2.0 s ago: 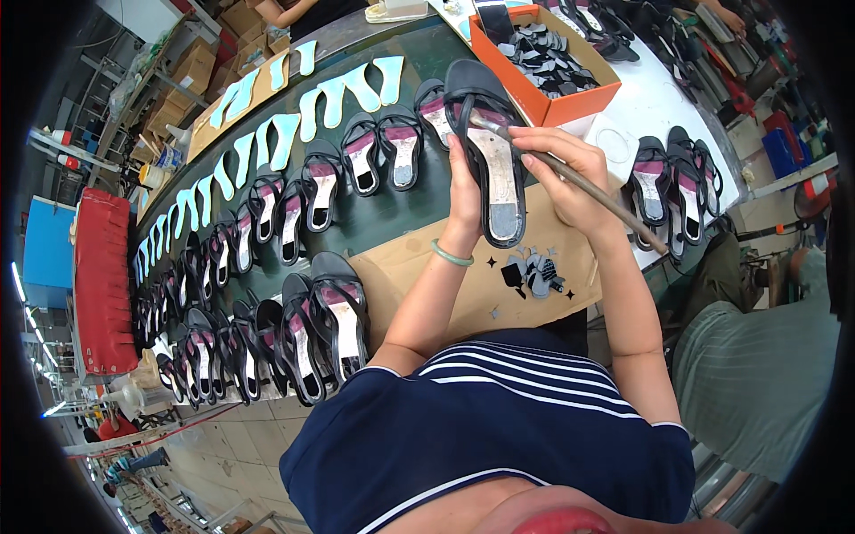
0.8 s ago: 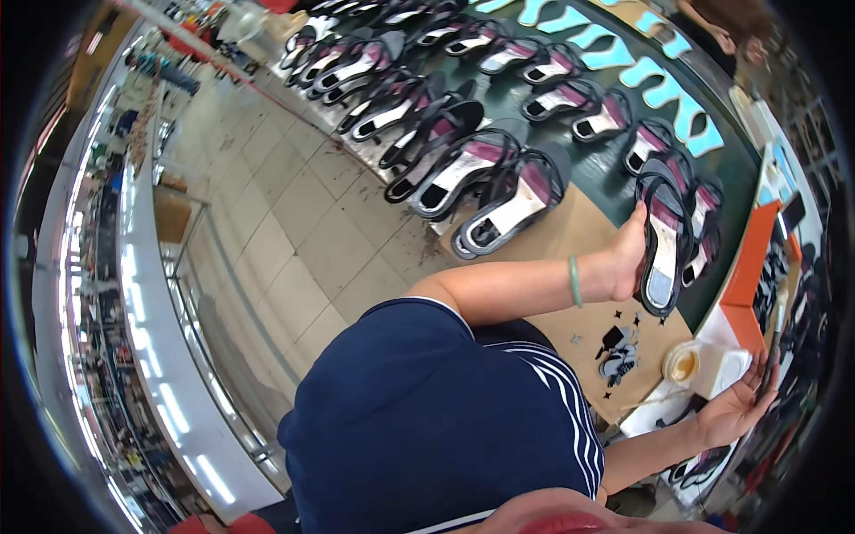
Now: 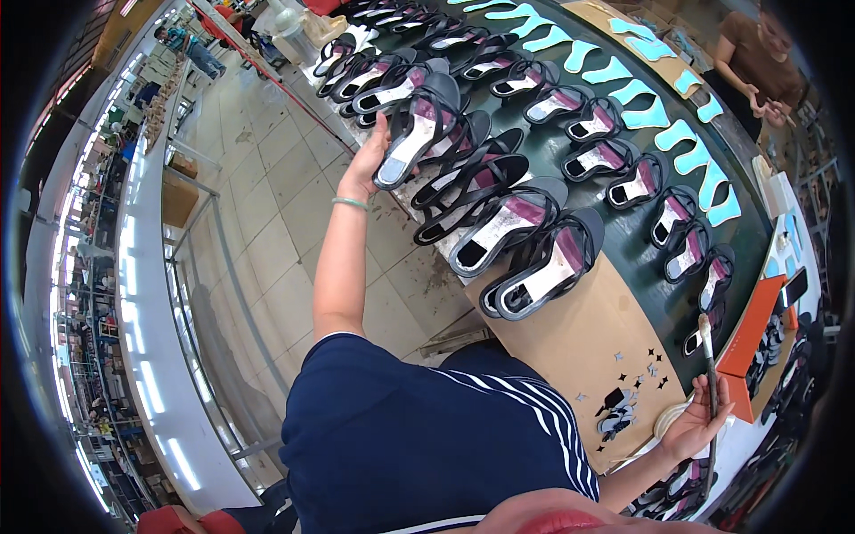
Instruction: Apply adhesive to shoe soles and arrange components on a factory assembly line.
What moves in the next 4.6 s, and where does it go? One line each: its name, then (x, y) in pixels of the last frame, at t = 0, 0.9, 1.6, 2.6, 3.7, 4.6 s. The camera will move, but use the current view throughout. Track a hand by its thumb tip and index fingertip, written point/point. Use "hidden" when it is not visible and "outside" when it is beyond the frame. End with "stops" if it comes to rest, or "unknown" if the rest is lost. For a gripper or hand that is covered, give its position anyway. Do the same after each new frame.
long-handled glue brush: (712, 394) (627, 251) (618, 255) hidden (739, 250) (732, 253)
black strappy sandal with grey heel patch: (417, 131) (435, 143) (432, 153) (584, 177) (670, 185) (642, 204)
black strappy sandal: (548, 267) (548, 267) (555, 267) (557, 282) stops
left hand: (378, 112)/(421, 128) (391, 127)/(441, 143) (392, 134)/(446, 145) (529, 110)/(562, 148) (422, 221)/(432, 207) (449, 221)/(469, 208)
right hand: (730, 407)/(722, 379) (615, 234)/(613, 252) (610, 230)/(614, 256) (692, 133)/(666, 139) (750, 214)/(738, 200) (739, 213)/(725, 229)

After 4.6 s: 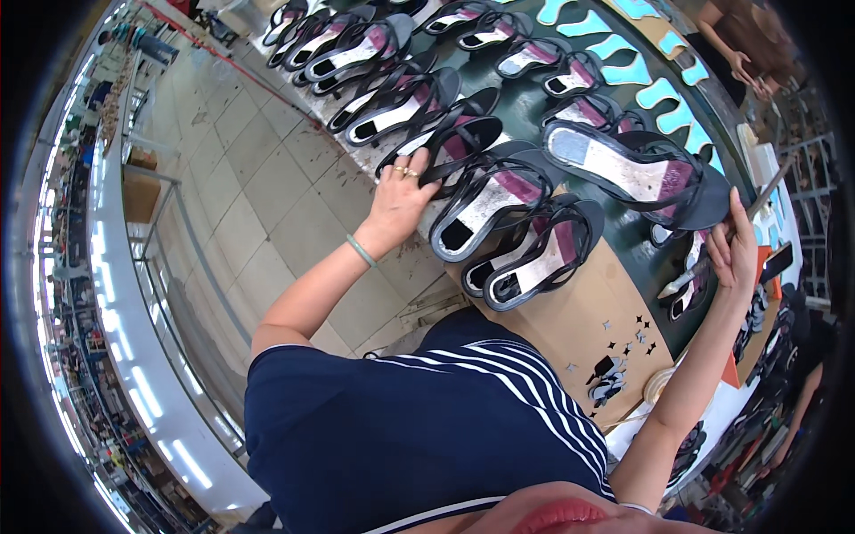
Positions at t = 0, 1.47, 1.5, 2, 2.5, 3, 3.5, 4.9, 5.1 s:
long-handled glue brush: (728, 234) (723, 172) (726, 179) (731, 295) (738, 320) (724, 422) (696, 496) (716, 444) (718, 442)
black strappy sandal with grey heel patch: (635, 174) (457, 127) (429, 109) (353, 113) (374, 105) (397, 105) (501, 153) (326, 82) (327, 86)
black strappy sandal: (448, 154) (448, 171) stops
left hand: (422, 193)/(444, 177) (408, 71)/(454, 72) (378, 68)/(420, 63) (325, 115)/(331, 109) (346, 111)/(354, 102) (353, 120)/(389, 127) (545, 76)/(552, 59) (249, 136)/(281, 119) (248, 140)/(282, 123)
right hand: (737, 194)/(722, 209) (700, 149)/(660, 160) (709, 159)/(668, 168) (741, 265)/(713, 261) (745, 294)/(719, 288) (755, 359)/(742, 341) (709, 484)/(710, 465) (708, 423)/(701, 407) (709, 420)/(702, 404)

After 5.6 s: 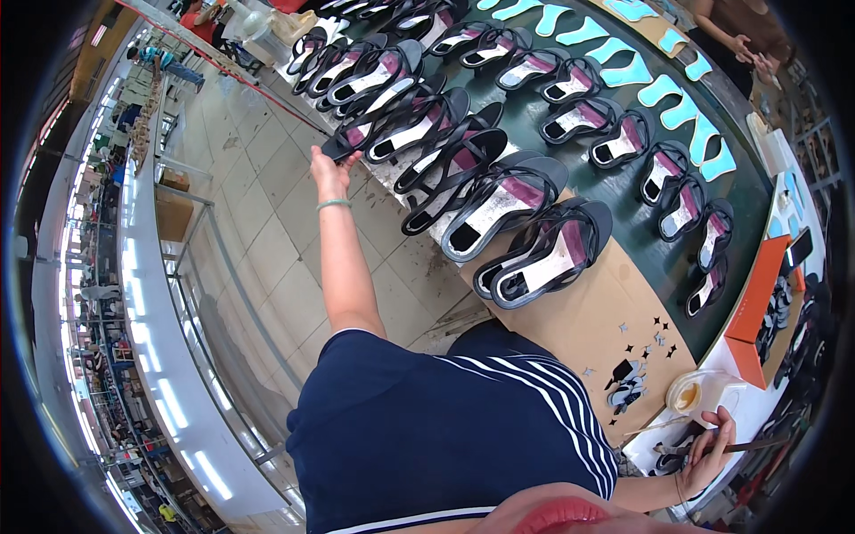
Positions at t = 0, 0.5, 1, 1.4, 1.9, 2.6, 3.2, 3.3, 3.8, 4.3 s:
long-handled glue brush: (741, 446) (741, 461) (742, 458) (736, 420) (540, 145) (505, 135) (513, 94) (523, 89) (626, 171) (637, 234)
black strappy sandal: (454, 183) (454, 183) (454, 183) (454, 183) (454, 183) (458, 183) (470, 150) stops
black strappy sandal: (449, 148) (449, 148) (449, 148) (449, 148) (447, 149) (401, 63) (389, 187) (396, 177) (426, 166) hidden
left hand: (309, 148)/(335, 142) (303, 148)/(308, 147) (419, 172)/(410, 150) (425, 165)/(420, 145) (461, 110)/(478, 94) (353, 12)/(357, 10) (314, 179)/(323, 161) (324, 181)/(332, 164) (356, 176)/(351, 164) (558, 167)/(558, 149)
right hand: (731, 424)/(724, 408) (738, 435)/(734, 417) (734, 432)/(729, 416) (728, 395)/(717, 385) (542, 159)/(543, 144) (504, 144)/(504, 136) (516, 105)/(521, 104) (527, 103)/(533, 104) (618, 193)/(621, 205) (618, 230)/(615, 227)

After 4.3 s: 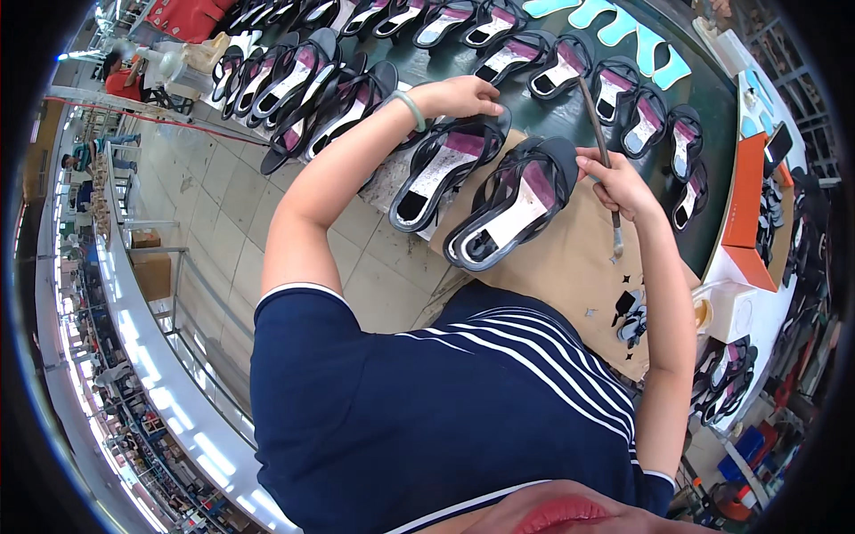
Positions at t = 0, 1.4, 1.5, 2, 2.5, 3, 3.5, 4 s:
long-handled glue brush: (603, 160) (704, 171) (703, 171) (607, 95) (712, 106) (706, 147) (712, 172) (731, 211)
black strappy sandal: (449, 167) (484, 214) (484, 218) stops
black strappy sandal: (514, 204) (619, 124) (613, 128) (487, 164) (365, 81) (416, 175) stops
left hand: (501, 111)/(497, 93) (424, 259)/(417, 229) (426, 262)/(418, 233) (447, 94)/(466, 72) (284, 81)/(292, 67) (368, 226)/(357, 197) (388, 220)/(379, 199) (362, 199)/(388, 189)
right hand: (581, 161)/(578, 158) (703, 137)/(698, 141) (698, 137)/(692, 138) (569, 84)/(570, 86) (686, 79)/(658, 89) (691, 118)/(663, 128) (704, 143)/(676, 151) (745, 172)/(719, 170)

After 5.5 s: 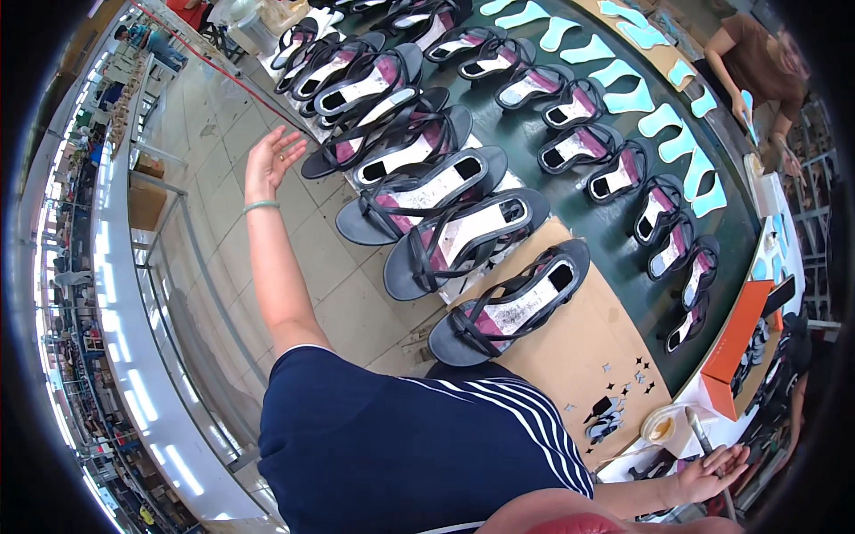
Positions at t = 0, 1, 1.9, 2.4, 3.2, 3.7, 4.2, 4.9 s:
long-handled glue brush: (709, 457) (705, 414) (705, 420) (715, 414) (690, 413) (668, 498) outside (614, 527)
black strappy sandal: (307, 69) (307, 69) (286, 34) (216, 74) (327, 48) hidden hidden hidden
black strappy sandal: hidden hidden hidden hidden hidden hidden (680, 510) (667, 497)
left hand: (280, 129)/(285, 129) (285, 115)/(289, 117) (266, 70)/(273, 64) (188, 39)/(187, 37) (337, 32)/(334, 31) (314, 24)/(318, 21) outside (663, 482)/(670, 469)
right hand: (741, 466)/(745, 444) (746, 416)/(744, 395) (740, 406)/(735, 387) (747, 399)/(741, 379) (740, 408)/(735, 386) (727, 492)/(728, 469) outside (634, 523)/(635, 514)

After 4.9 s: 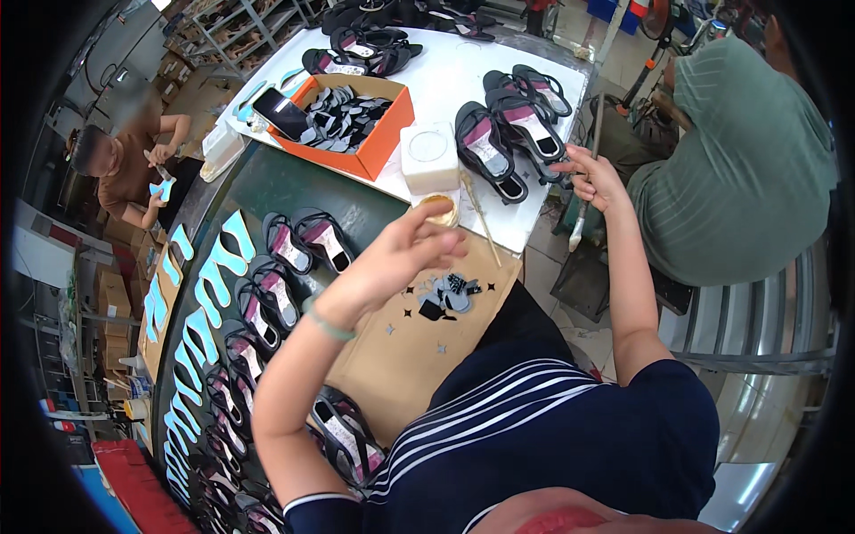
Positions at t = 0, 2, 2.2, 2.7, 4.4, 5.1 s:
long-handled glue brush: (588, 174) hidden (390, 120) (376, 186) hidden (602, 176)
black strappy sandal: (526, 123) (265, 290) (204, 420) outside outside hidden
left hand: (452, 240)/(452, 211) (223, 338)/(238, 333) (208, 481)/(206, 457) outside outside outside
right hand: (572, 151)/(564, 151) (379, 79)/(371, 99) (359, 122)/(354, 150) (372, 211)/(381, 220) (442, 203)/(453, 197) (578, 160)/(575, 165)

